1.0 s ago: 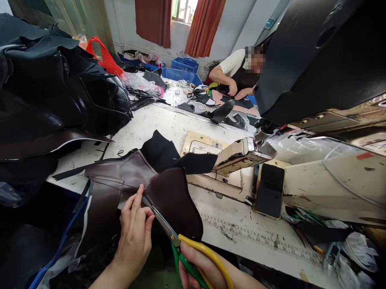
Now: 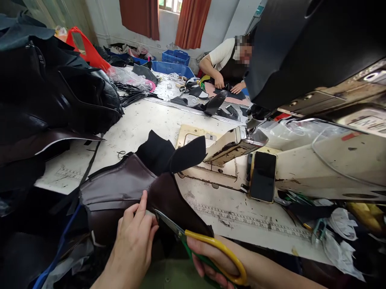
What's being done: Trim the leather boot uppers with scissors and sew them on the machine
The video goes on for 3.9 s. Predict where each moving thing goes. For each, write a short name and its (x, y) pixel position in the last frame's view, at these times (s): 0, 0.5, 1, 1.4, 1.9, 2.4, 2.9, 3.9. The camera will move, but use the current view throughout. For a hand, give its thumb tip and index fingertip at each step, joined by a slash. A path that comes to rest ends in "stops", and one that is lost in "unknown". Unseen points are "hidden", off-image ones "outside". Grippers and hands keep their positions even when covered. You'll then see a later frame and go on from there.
scissors with green and yellow handles: (188, 238) (239, 226) (225, 215) (209, 213) (212, 211) (208, 203) (207, 194) (200, 201)
brown leather boot upper with black lining: (147, 189) (159, 181) (160, 180) (158, 176) (156, 174) (155, 171) (155, 171) (154, 180)
left hand: (150, 223)/(153, 226) (163, 221)/(176, 200) (174, 202)/(175, 207) (178, 197)/(178, 203) (178, 191)/(178, 196) (177, 187)/(177, 193) (178, 182)/(176, 189) (155, 203)/(162, 200)
right hand: (186, 235)/(202, 276) (232, 229)/(251, 256) (229, 221)/(233, 220) (216, 221)/(220, 212) (224, 213)/(226, 212) (219, 204)/(220, 201) (216, 190)/(219, 189) (217, 196)/(217, 199)

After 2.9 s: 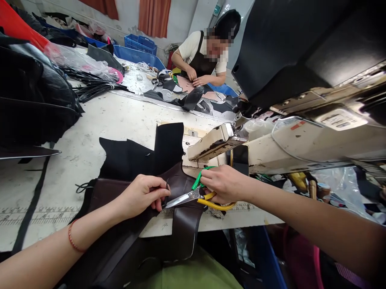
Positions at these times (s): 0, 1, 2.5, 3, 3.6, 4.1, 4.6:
scissors with green and yellow handles: (198, 194) (192, 203) (188, 206) (186, 206) (184, 200) (182, 201) (194, 204)
brown leather boot upper with black lining: (140, 183) (140, 195) (140, 194) (141, 195) (142, 195) (140, 196) (152, 199)
left hand: (169, 190)/(167, 198) (146, 222)/(155, 217) (148, 221)/(152, 224) (147, 225)/(151, 228) (146, 222)/(149, 221) (149, 221)/(150, 210) (150, 226)/(157, 223)
right hand: (206, 189)/(208, 187) (208, 194)/(208, 197) (205, 195)/(207, 200) (198, 191)/(203, 196) (193, 183)/(196, 188) (195, 188)/(193, 189) (210, 195)/(208, 198)

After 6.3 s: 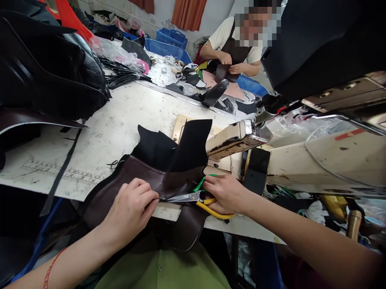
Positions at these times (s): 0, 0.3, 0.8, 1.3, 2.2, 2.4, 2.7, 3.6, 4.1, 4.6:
scissors with green and yellow handles: (199, 197) (199, 198) (197, 198) (195, 199) (192, 194) (191, 195) (190, 196) (184, 193) (180, 196) (174, 197)
left hand: (156, 197)/(156, 203) (155, 198)/(156, 203) (154, 204)/(155, 208) (154, 204)/(155, 210) (152, 205)/(154, 209) (151, 203)/(153, 208) (150, 199)/(155, 201) (155, 199)/(155, 203) (155, 197)/(155, 202) (152, 197)/(153, 203)
right hand: (210, 196)/(210, 192) (210, 196)/(209, 193) (210, 195)/(207, 191) (213, 193)/(210, 194) (206, 183)/(207, 187) (206, 187)/(205, 187) (204, 190)/(203, 188) (196, 188)/(195, 187) (191, 192)/(190, 188) (184, 188)/(183, 188)

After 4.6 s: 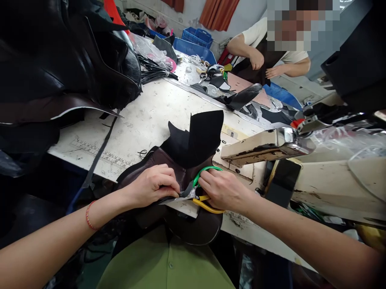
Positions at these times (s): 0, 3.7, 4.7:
scissors with green and yellow handles: (194, 194) (235, 178) hidden
right hand: (206, 187)/(205, 187) (222, 175)/(220, 179) unknown

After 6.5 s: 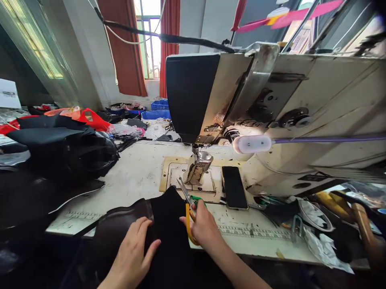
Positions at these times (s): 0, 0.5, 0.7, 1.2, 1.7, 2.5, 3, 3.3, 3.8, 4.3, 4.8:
scissors with green and yellow handles: (191, 206) (168, 182) (154, 175) (152, 161) (218, 287) (218, 275) (244, 268) (233, 246) (224, 231) (218, 228) (201, 228)
brown leather boot upper with black lining: (145, 229) (143, 235) (145, 235) (152, 213) (149, 215) (146, 217) (160, 234) (158, 228) (153, 229) (149, 235) (143, 231)
left hand: (155, 237)/(153, 222) (158, 242)/(152, 225) (157, 236)/(151, 220) (167, 222)/(178, 214) (179, 231)/(185, 234) (183, 240)/(186, 243) (196, 232)/(195, 232) (198, 219)/(194, 221) (197, 217)/(193, 221) (196, 217)/(194, 218) (192, 204)/(189, 205)
right hand: (183, 215)/(192, 208) (166, 199)/(170, 188) (162, 188)/(162, 180) (158, 170)/(161, 168) (224, 267)/outside (218, 258)/outside (241, 284)/outside (239, 255)/(245, 250) (234, 232)/(236, 228) (221, 227)/(225, 223) (207, 230)/(210, 225)

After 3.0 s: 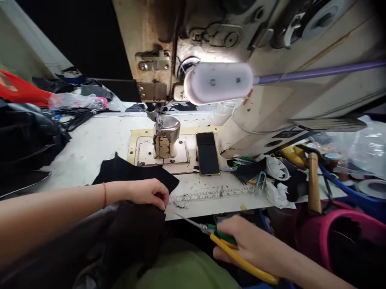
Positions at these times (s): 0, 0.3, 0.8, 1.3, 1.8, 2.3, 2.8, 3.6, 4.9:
scissors with green and yellow handles: (210, 231) (202, 212) (193, 201) (188, 198) (171, 202) (167, 203) (165, 202) (155, 199) (149, 201)
brown leather boot upper with black lining: (124, 218) (121, 212) (113, 214) (108, 221) (98, 221) (92, 221) (92, 221) (98, 220) (84, 225)
left hand: (165, 207)/(164, 207) (166, 196)/(163, 198) (163, 194)/(161, 198) (162, 195)/(160, 196) (155, 183)/(153, 184) (146, 172)/(150, 175) (141, 167)/(147, 170) (118, 215)/(121, 203) (120, 196)/(115, 198)
right hand: (205, 248)/(227, 247) (207, 219)/(213, 213) (202, 201)/(205, 197) (191, 198)/(195, 193) (177, 203)/(180, 197) (178, 203)/(176, 198) (178, 202)/(174, 198) (170, 193)/(170, 193) (160, 202)/(158, 197)

